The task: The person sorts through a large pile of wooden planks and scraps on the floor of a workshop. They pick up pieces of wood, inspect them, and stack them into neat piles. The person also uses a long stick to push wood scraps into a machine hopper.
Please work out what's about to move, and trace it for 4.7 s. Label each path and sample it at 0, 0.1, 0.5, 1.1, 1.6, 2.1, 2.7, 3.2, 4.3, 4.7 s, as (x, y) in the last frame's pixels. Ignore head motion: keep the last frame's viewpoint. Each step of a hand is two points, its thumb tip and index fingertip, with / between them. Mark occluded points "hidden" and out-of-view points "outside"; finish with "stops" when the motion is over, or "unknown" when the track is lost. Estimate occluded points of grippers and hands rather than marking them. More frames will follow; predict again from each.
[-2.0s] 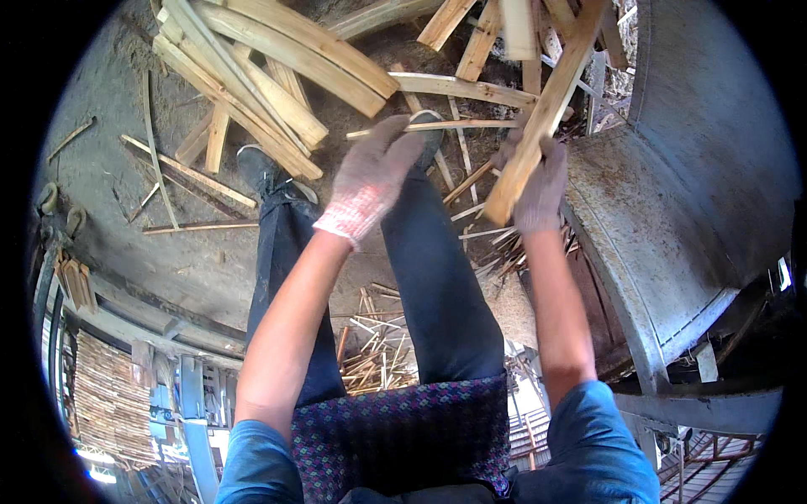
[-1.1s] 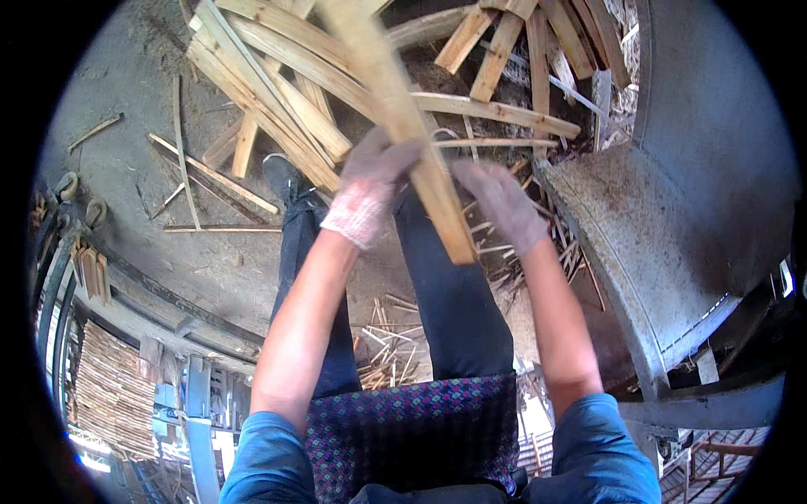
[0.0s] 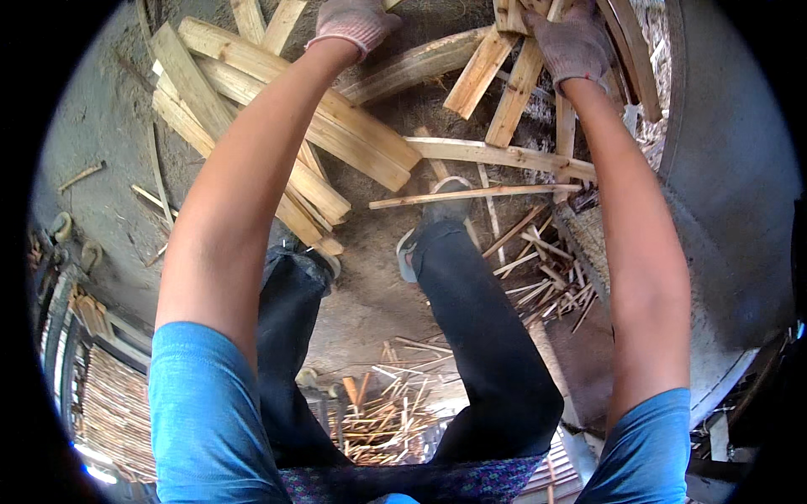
pale wooden plank: (391, 4) (422, 9) (321, 84) (256, 116) (256, 116) hidden hidden hidden hidden hidden
light wooden plank: (509, 15) (524, 20) (443, 66) (314, 143) (314, 143) hidden hidden hidden hidden hidden
pair of flat wooden planks: (565, 132) (565, 132) (565, 132) (561, 102) (266, 96) (270, 155) (288, 171) (280, 99) stops
long pale plank: (498, 154) (498, 154) (498, 154) (498, 154) (498, 154) (498, 154) (481, 166) (514, 182) (379, 131) (442, 68)
bunch of narrow planks: hidden hidden hidden hidden hidden hidden (588, 124) (588, 124) (588, 124) (573, 65)
left hand: (421, 20)/outside (421, 30)/outside (381, 197)/(364, 191) (383, 193)/(320, 162) (474, 154)/(456, 108) (211, 120)/(226, 105) (222, 82)/(230, 88) (409, 193)/(391, 144) (399, 116)/(385, 114) (434, 33)/(430, 14)
right hand: (543, 19)/(593, 12) (539, 7)/outside (410, 162)/(465, 95) (548, 57)/(584, 51) (351, 109)/(395, 85) (426, 186)/(449, 123) (495, 166)/(497, 150) (535, 185)/(528, 177) (567, 124)/(619, 112) (547, 80)/(589, 51)

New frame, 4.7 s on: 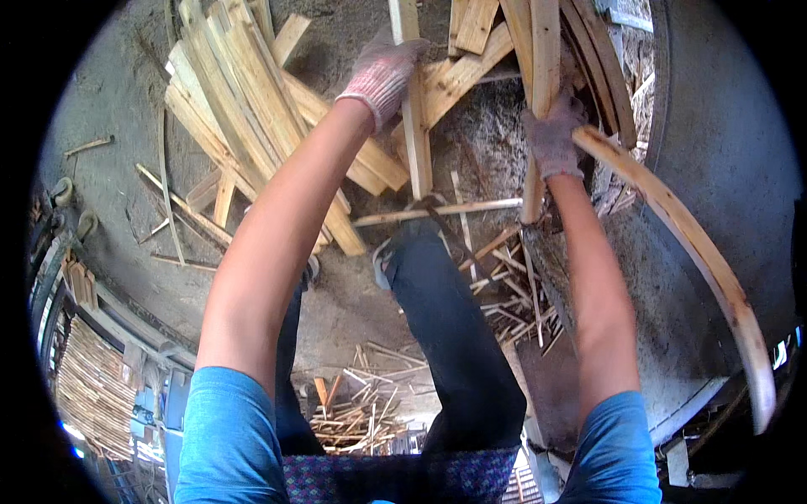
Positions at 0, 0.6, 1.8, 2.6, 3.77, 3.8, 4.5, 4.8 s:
long pale plank: (411, 91) (429, 109) (283, 270) (230, 217) (292, 218) (299, 217) (302, 228) (297, 230)
bunch of narrow planks: (543, 88) (466, 98) (306, 214) (274, 208) (277, 159) stops
yellowish wooden plank: hidden hidden hidden (326, 12) (420, 50) (446, 51) (343, 106) (343, 106)
knotty wooden plank: hidden hidden (577, 94) (577, 94) (577, 94) (577, 94) (577, 94) (480, 126)
bark-edged wood slat: hidden hidden hidden hidden hidden hidden (552, 75) (528, 96)
left hand: (408, 58)/(407, 39) (473, 59)/(470, 57) (311, 279)/(317, 265) (253, 231)/(260, 213) (255, 138)/(217, 149) (255, 136)/(220, 147) (241, 136)/(211, 146) (242, 135)/(208, 147)
right hand: (517, 103)/(562, 74) (475, 71)/(473, 78) (303, 256)/(326, 235) (262, 219)/(308, 177) (455, 93)/(483, 50) (455, 82)/(488, 49) (512, 110)/(572, 114) (490, 101)/(525, 103)

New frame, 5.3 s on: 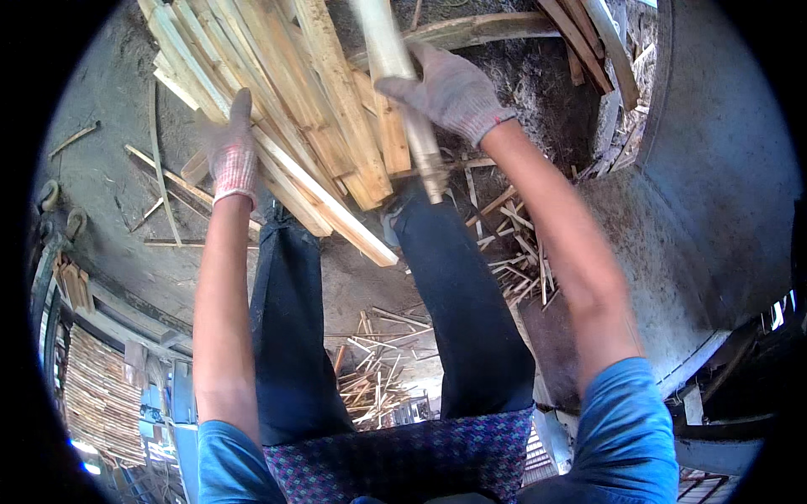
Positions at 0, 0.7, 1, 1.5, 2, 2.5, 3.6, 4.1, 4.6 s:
long pale plank: (309, 185) (303, 172) (285, 131) hidden hidden hidden hidden hidden hidden
knotty wooden plank: (397, 82) (331, 70) (331, 70) (331, 70) (331, 70) (331, 70) (331, 70) (331, 70) hidden
bark-edged wood slat: (426, 151) (478, 107) (465, 165) (433, 392) outside hidden hidden hidden hidden
bunch of brown planks: (603, 44) (603, 44) (603, 44) (603, 44) (603, 44) (603, 44) outside (562, 29) (406, 55)
left hand: (246, 93)/(204, 114) (249, 94)/(203, 109) (259, 147)/(219, 133) (182, 312)/(168, 291) (137, 271)/(113, 194) (159, 275)/(169, 241) (300, 397)/(290, 384) (291, 384)/(278, 372) (252, 205)/(240, 193)
right hand: (395, 79)/(431, 53) (461, 143)/(476, 135) (460, 229)/(457, 197) (414, 456)/(422, 429) outside (502, 499)/(517, 488) (542, 61)/(587, 25) (532, 11)/outside (365, 39)/(413, 16)

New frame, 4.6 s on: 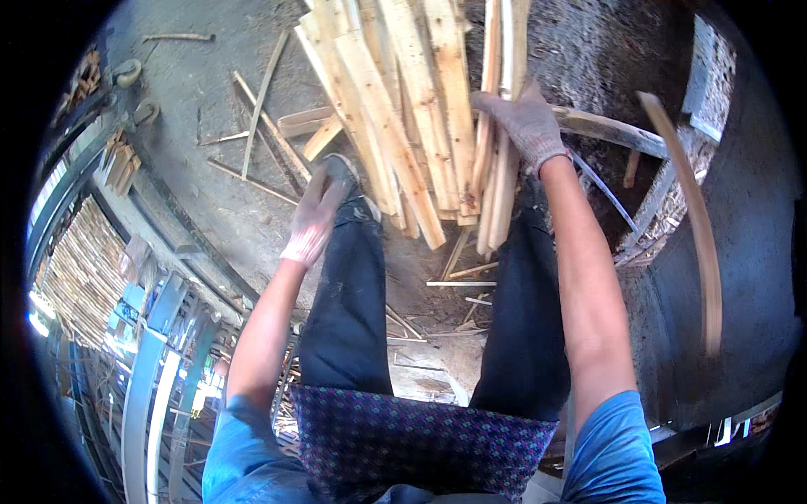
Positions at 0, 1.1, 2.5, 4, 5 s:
bunch of brown planks: (502, 120) (524, 126) hidden hidden hidden
short wooden slat: hidden (587, 123) (630, 99) (630, 99) hidden
large bundle of wooden planks: (403, 113) (415, 120) (445, 148) (328, 236) (161, 335)
left hand: (339, 184)/(327, 168) (350, 94)/(363, 102) (393, 74)/(402, 76) (296, 289)/(319, 268) (201, 362)/(213, 331)
right hand: (478, 98)/(518, 87) (554, 129)/(568, 143) (526, 116)/(506, 108) (462, 234)/(447, 222) (142, 330)/(172, 299)

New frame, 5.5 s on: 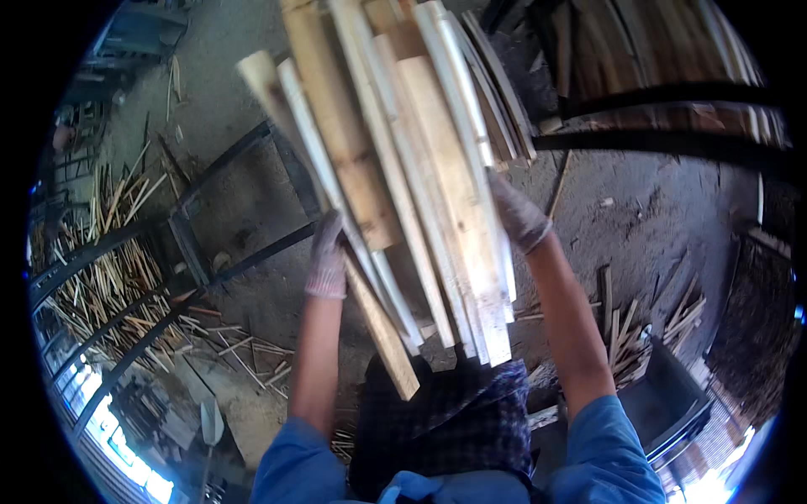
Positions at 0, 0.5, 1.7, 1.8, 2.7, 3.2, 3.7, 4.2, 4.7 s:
large bundle of wooden planks: (403, 183) (475, 111) (482, 114) (480, 112) (459, 124) (462, 127) (467, 128) (446, 112) (447, 96)
left hand: (332, 214)/(347, 203) (452, 130)/(433, 140) (469, 131)/(426, 108) (468, 130)/(427, 103) (370, 99)/(375, 101) (385, 106)/(389, 106) (382, 106)/(382, 106) (384, 99)/(375, 113) (433, 117)/(399, 110)
right hand: (488, 172)/(451, 183) (489, 127)/(543, 102) (446, 241)/(453, 236) (444, 244)/(448, 235) (460, 243)/(465, 229) (483, 244)/(497, 226) (465, 226)/(483, 210) (447, 130)/(477, 107) (479, 212)/(496, 194)

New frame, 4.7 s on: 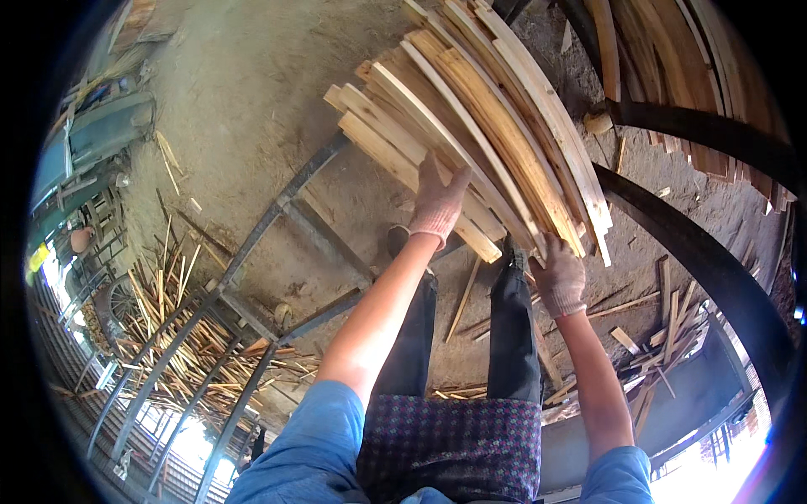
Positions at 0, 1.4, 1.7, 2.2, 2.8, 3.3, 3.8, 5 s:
large bundle of wooden planks: (477, 136) (526, 150) (526, 150) (526, 150) (526, 150) (526, 150) (526, 150) hidden
left hand: (467, 167)/(424, 154) (403, 248)/(380, 237) (351, 319)/(334, 309) (310, 300)/(303, 292) (509, 325)/(489, 316) (522, 360)/(520, 342) (522, 321)/(530, 320) (499, 419)/(503, 410)
right hand: (533, 258)/(549, 235) (583, 303)/(593, 293) (515, 443)/(522, 438) (414, 425)/(413, 419) (394, 422)/(387, 413) (360, 402)/(354, 390) (370, 400)/(365, 387) (369, 416)/(365, 404)

